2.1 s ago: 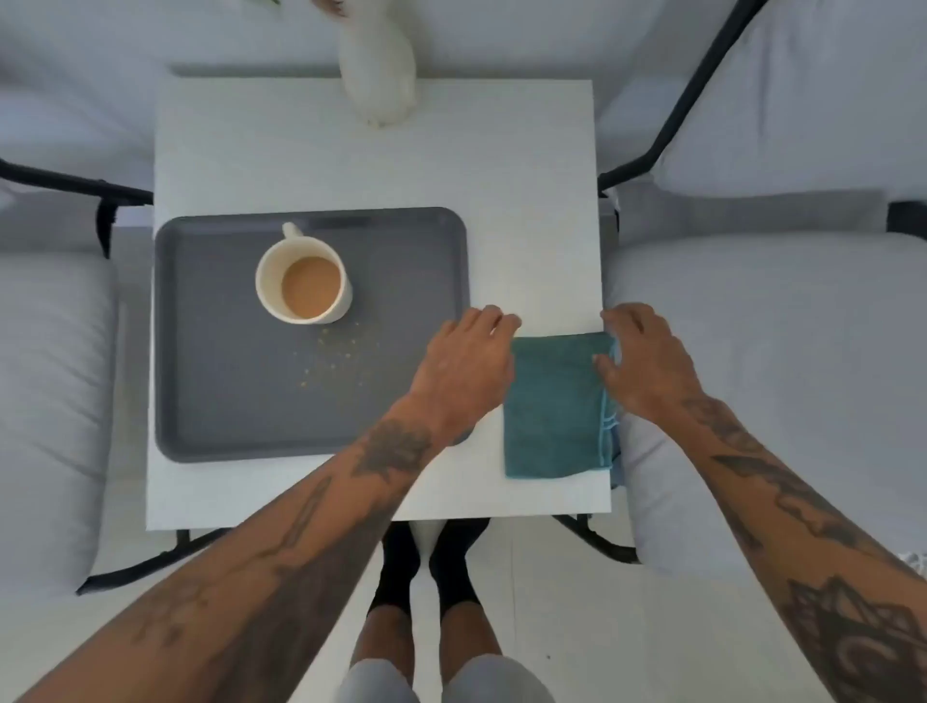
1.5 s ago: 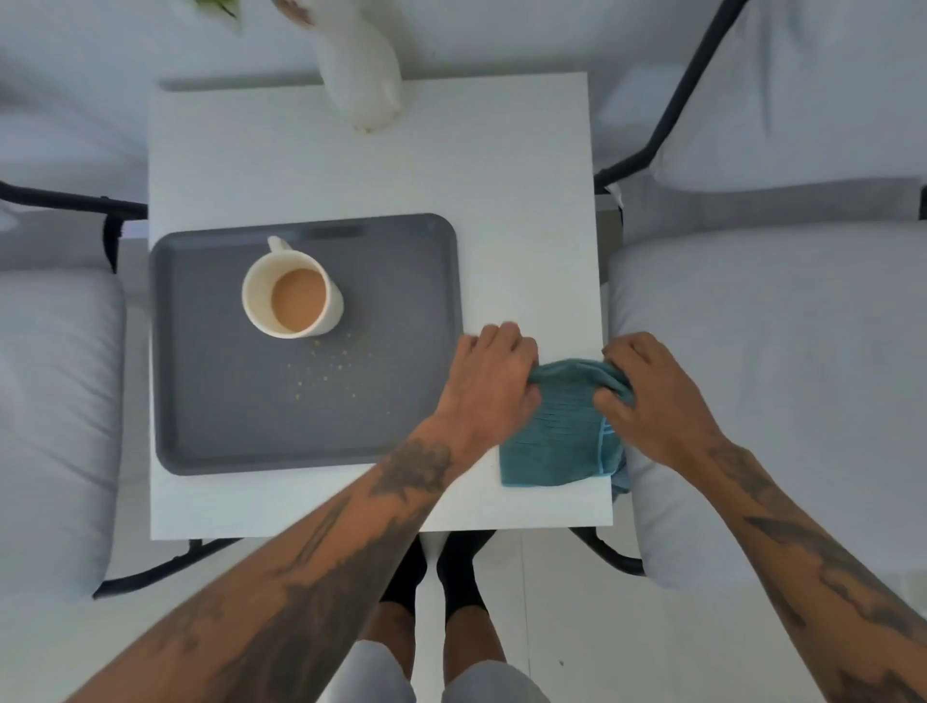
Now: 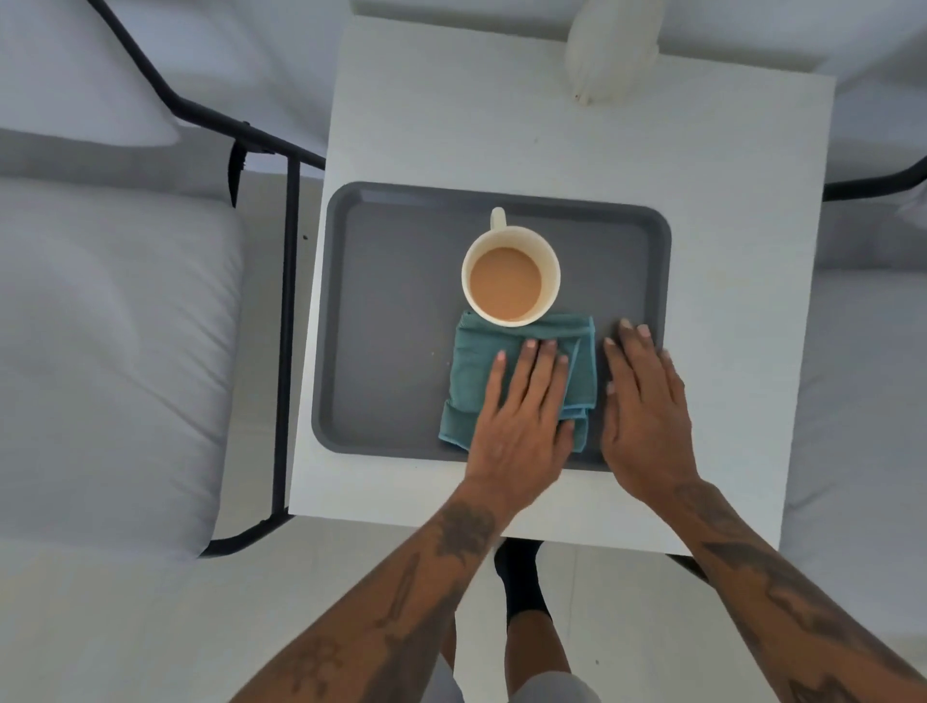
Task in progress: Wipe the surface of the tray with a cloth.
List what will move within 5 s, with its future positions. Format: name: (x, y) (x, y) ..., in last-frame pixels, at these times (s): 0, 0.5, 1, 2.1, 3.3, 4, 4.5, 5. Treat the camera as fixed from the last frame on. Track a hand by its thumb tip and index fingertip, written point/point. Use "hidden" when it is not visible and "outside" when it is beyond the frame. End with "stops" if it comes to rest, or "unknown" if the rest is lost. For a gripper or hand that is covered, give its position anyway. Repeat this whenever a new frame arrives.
teal cloth: (519, 383) (408, 384) (473, 378) (483, 402) (454, 411) (454, 411) (478, 371) (567, 327)
cream cup of coffee: (510, 275) (510, 275) (510, 275) (510, 275) (482, 251) (367, 221) stops
left hand: (564, 417)/(550, 358) (409, 402)/(403, 351) (505, 402)/(501, 347) (491, 437)/(489, 383) (470, 302)/(441, 206) (350, 270)/(309, 193) (395, 404)/(375, 354) (417, 404)/(376, 349)
right hand: (617, 385)/(619, 343) (617, 391)/(615, 344) (615, 392)/(614, 345) (627, 402)/(618, 343) (501, 300)/(527, 215) (398, 282)/(421, 219) (461, 387)/(443, 345) (550, 377)/(576, 322)

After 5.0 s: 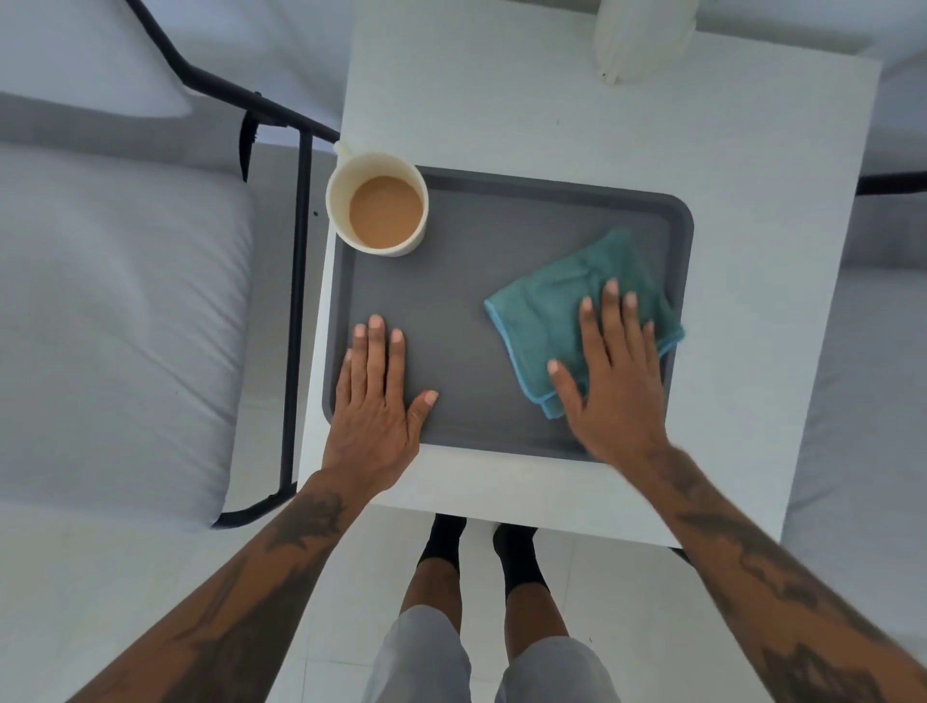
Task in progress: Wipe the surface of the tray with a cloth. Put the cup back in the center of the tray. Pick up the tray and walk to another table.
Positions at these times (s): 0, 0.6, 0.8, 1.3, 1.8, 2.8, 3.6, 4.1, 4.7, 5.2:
teal cloth: (582, 319) (610, 456) (693, 532) (822, 578) (725, 466) stops
cream cup of coffee: (378, 204) (378, 204) (378, 204) (378, 204) (378, 204) (388, 212) (521, 311) (518, 316) (518, 316) (555, 318)
gray tray: (507, 315) (507, 315) (507, 315) (507, 315) (507, 315) (507, 315) (507, 315) (507, 315) (504, 318) (526, 334)
left hand: (427, 391)/(388, 334) (607, 411)/(616, 429) (732, 552)/(725, 515) (844, 578)/(826, 562) (577, 459)/(574, 444) (389, 279)/(368, 177) (495, 379)/(503, 273) (372, 334)/(348, 282) (395, 326)/(366, 265) (365, 346)/(327, 229)
right hand: (563, 369)/(591, 314) (697, 526)/(661, 494) (860, 664)/(837, 537) (911, 593)/(912, 557) (789, 409)/(796, 373) (411, 265)/(417, 163) (535, 375)/(563, 286) (646, 351)/(664, 318) (626, 331)/(657, 288) (729, 338)/(765, 284)

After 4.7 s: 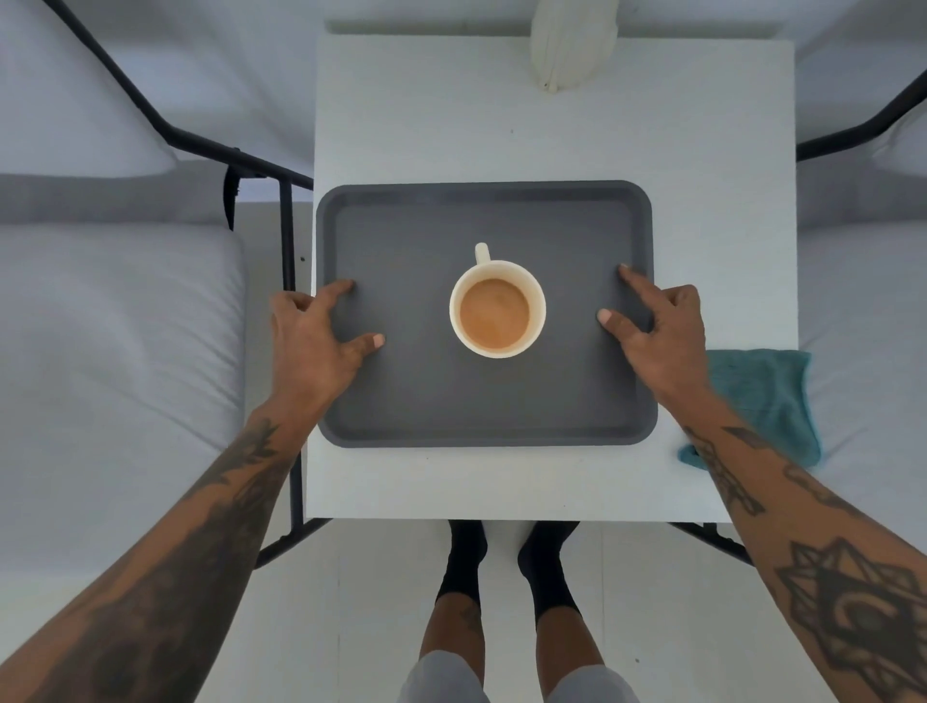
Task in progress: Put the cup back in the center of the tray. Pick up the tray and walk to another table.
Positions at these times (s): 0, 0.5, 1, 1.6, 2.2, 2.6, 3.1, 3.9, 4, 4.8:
cream cup of coffee: (497, 309) (525, 288) hidden hidden hidden hidden hidden hidden hidden hidden
left hand: (382, 336)/(348, 281) (350, 340)/(303, 236) unknown
right hand: (604, 308)/(626, 264) (690, 282)/(714, 228) unknown

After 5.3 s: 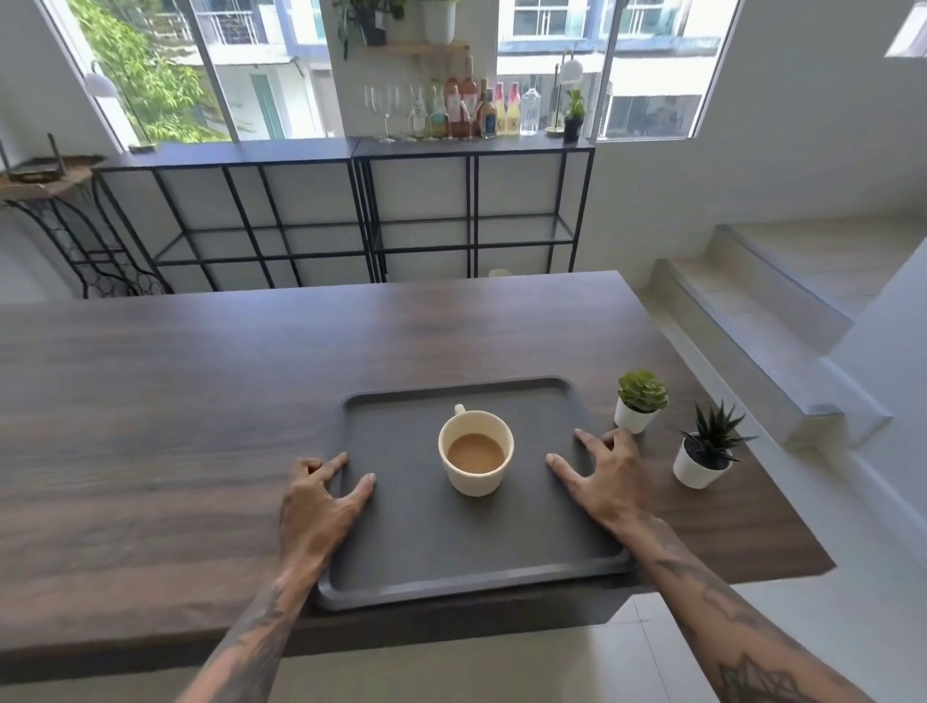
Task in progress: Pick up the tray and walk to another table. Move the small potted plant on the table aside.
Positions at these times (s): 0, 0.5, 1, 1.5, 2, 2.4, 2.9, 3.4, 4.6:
round green succulent in white pot: (639, 400) (639, 400) (639, 400) (639, 400) (640, 396) (660, 364) (515, 239) (97, 334) (136, 466)
spiky dark succulent in white pot: (707, 449) (707, 449) (707, 449) (707, 449) (692, 445) (695, 405) (583, 247) (263, 245) (236, 370)
left hand: (372, 477)/(343, 456) (368, 476)/(346, 455) (373, 471)/(350, 455) (571, 360)/(566, 340) (665, 425)/(625, 365) (675, 371)/(653, 328) (536, 268)/(509, 223) (146, 366)/(90, 330) (427, 455)/(405, 425)
right hand: (551, 456)/(581, 432) (549, 452)/(578, 432) (552, 453)/(579, 431) (732, 496)/(793, 468) (678, 474)/(722, 422) (675, 411)/(705, 380) (571, 273)/(592, 241) (241, 274)/(264, 252) (547, 444)/(548, 422)

